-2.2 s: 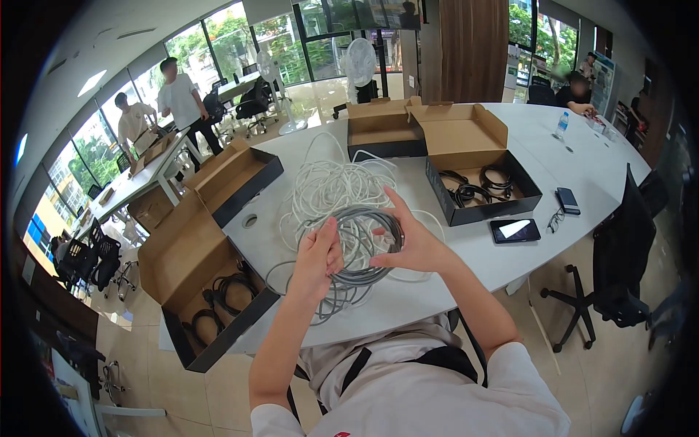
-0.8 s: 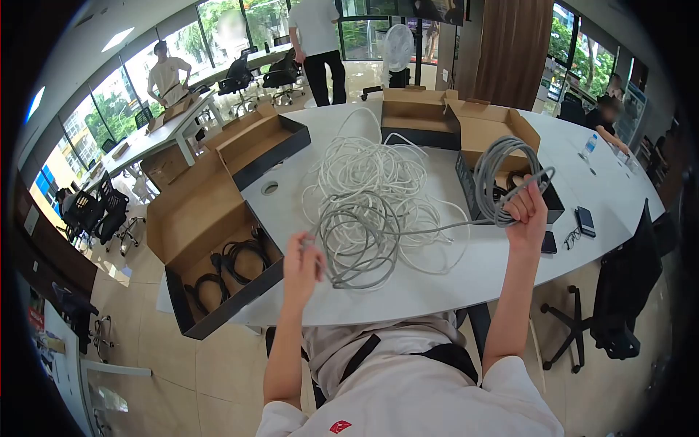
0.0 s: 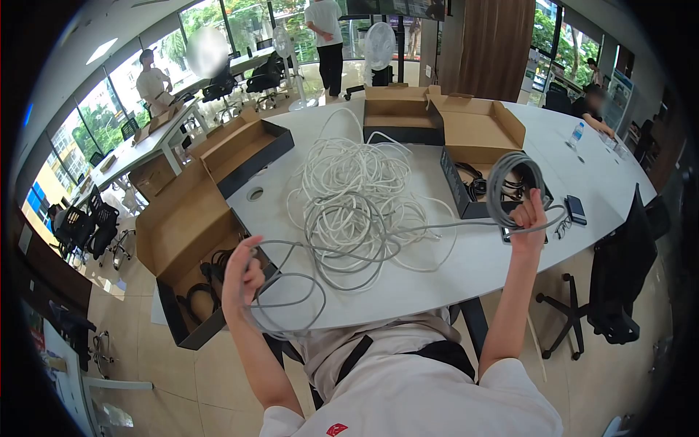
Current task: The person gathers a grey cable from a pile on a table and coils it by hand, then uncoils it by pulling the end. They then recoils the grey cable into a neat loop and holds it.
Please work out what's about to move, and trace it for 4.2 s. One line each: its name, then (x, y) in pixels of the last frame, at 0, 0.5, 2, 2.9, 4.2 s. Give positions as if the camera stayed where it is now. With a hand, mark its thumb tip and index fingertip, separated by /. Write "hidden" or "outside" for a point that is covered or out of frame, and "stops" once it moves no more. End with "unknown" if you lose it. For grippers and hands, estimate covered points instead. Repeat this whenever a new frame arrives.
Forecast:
grey cable: (516, 191) (465, 186) (370, 259) (392, 245) (347, 251)
left hand: (246, 249)/(260, 240) (355, 275)/(342, 245) (348, 248)/(352, 249) (382, 286)/(373, 250) (300, 237)/(320, 254)
right hand: (539, 192)/(534, 191) (499, 180)/(492, 183) (403, 313)/(380, 294) (409, 214)/(397, 199) (361, 238)/(363, 221)

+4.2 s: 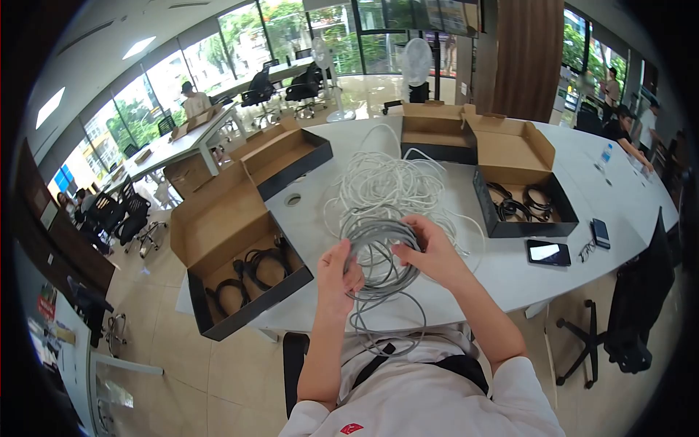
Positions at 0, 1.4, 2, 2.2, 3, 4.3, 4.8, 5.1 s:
grey cable: (381, 258) (363, 278) (364, 270) (370, 271) (318, 239) (205, 275) (238, 273) (251, 272)
left hand: (339, 242)/(355, 259) (352, 278)/(348, 276) (320, 255)/(327, 224) (354, 270)/(362, 255) (288, 242)/(292, 250) (196, 286)/(196, 290) (211, 285)/(215, 290) (222, 286)/(227, 291)
right hand: (395, 247)/(398, 231) (380, 248)/(393, 260) (383, 246)/(394, 254) (380, 239)/(391, 251) (378, 271)/(374, 268) (444, 231)/(450, 224) (410, 211)/(411, 197) (365, 285)/(360, 278)

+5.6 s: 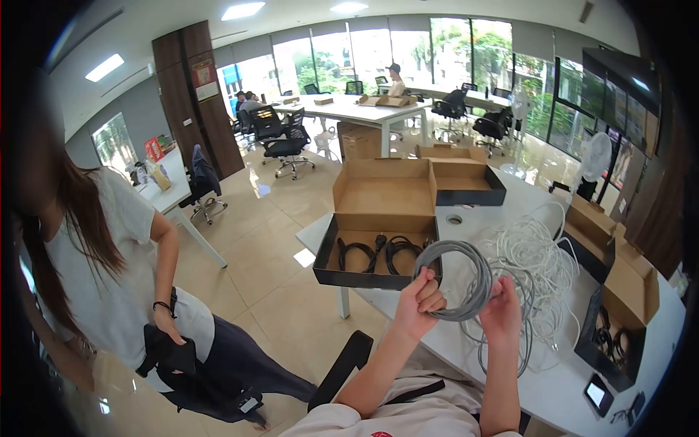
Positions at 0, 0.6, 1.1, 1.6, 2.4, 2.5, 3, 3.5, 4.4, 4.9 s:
grey cable: (453, 281) (440, 311) (436, 323) (456, 322) (485, 320) (484, 317) (478, 321) (481, 335) (546, 313) (559, 301)
left hand: (422, 269)/(427, 279) (420, 299)/(421, 309) (423, 304)/(428, 294) (437, 306)/(449, 289) (471, 307)/(486, 287) (473, 306)/(487, 283) (466, 312)/(476, 288) (438, 261)/(450, 260) (487, 277)/(493, 247) (481, 285)/(499, 268)
right hand: (514, 278)/(504, 280) (479, 291)/(469, 285) (455, 324)/(445, 314) (464, 322)/(462, 317) (497, 314)/(495, 313) (499, 312)/(497, 312) (495, 312)/(492, 310) (494, 327)/(490, 326) (559, 314)/(557, 311) (591, 302)/(584, 299)

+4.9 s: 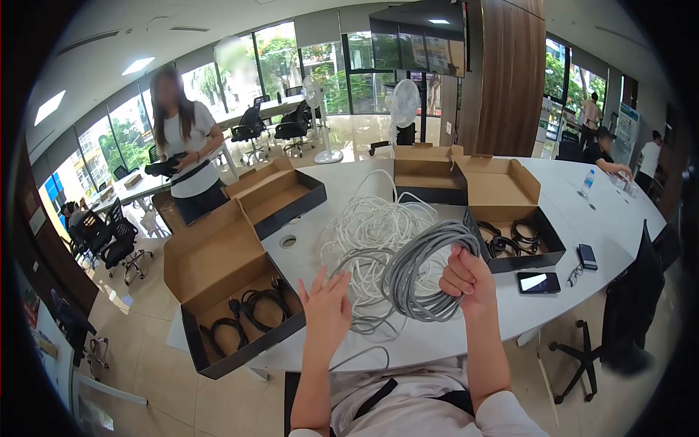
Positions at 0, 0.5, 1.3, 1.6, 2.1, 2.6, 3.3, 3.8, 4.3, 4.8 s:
grey cable: (430, 272) (392, 318) (382, 336) (388, 319) (328, 315) (296, 355) (323, 365) (339, 354) (324, 351) (327, 349)
left hand: (343, 299)/(349, 274) (366, 299)/(375, 275) (335, 310)/(333, 285) (370, 305)/(360, 278) (313, 303)/(304, 291) (290, 340)/(275, 327) (304, 358)/(291, 348) (329, 355)/(319, 344) (296, 345)/(282, 331) (316, 349)/(298, 327)
right hand: (468, 250)/(457, 254) (418, 288)/(410, 294) (401, 303)/(397, 309) (399, 296)/(397, 299) (324, 306)/(305, 252) (279, 370)/(224, 324) (333, 363)/(323, 360) (339, 345)/(342, 345) (332, 344)/(325, 339) (331, 337)/(325, 332)

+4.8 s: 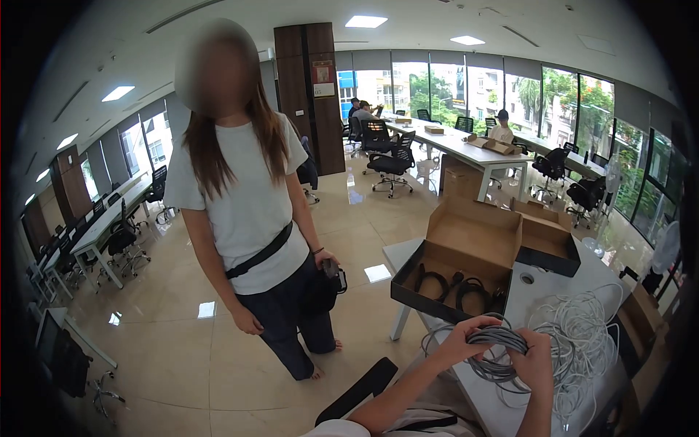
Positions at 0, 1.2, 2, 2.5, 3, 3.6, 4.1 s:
grey cable: (497, 352) (512, 326) (538, 323) (530, 320) (504, 346) (498, 347) (494, 350)
left hand: (491, 345)/(500, 324) (497, 320)/(489, 329) (519, 311)/(509, 321) (510, 308)/(497, 324) (498, 329)/(496, 334) (484, 334)/(475, 347) (480, 336)/(482, 327)
right hand: (510, 347)/(511, 341) (536, 334)/(554, 313) (573, 354)/(564, 348) (591, 359)/(588, 347) (533, 353)/(538, 324) (505, 356)/(512, 334) (509, 363)/(508, 360)

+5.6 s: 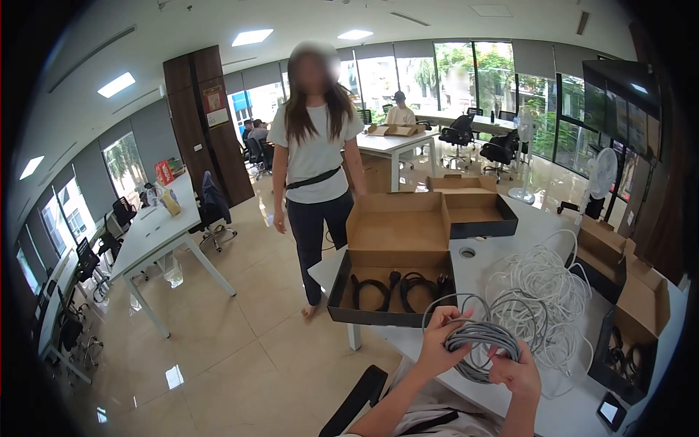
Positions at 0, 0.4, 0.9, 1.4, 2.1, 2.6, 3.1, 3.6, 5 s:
grey cable: (482, 350) (481, 353) (471, 358) (477, 361) (489, 358) (492, 360) (487, 364) (474, 359) (451, 345)
left hand: (469, 339)/(470, 321) (467, 350)/(469, 326) (463, 358)/(448, 334) (473, 365)/(463, 330) (475, 349)/(478, 328) (479, 361)/(483, 328) (473, 367)/(473, 346) (455, 356)/(456, 342) (434, 343)/(427, 353)
right hand: (495, 361)/(493, 356) (496, 359)/(496, 355) (485, 362)/(485, 358) (488, 364)/(489, 361) (500, 370)/(503, 369) (499, 372)/(501, 370) (498, 375)/(499, 371) (490, 360)/(490, 359) (473, 360)/(480, 335)

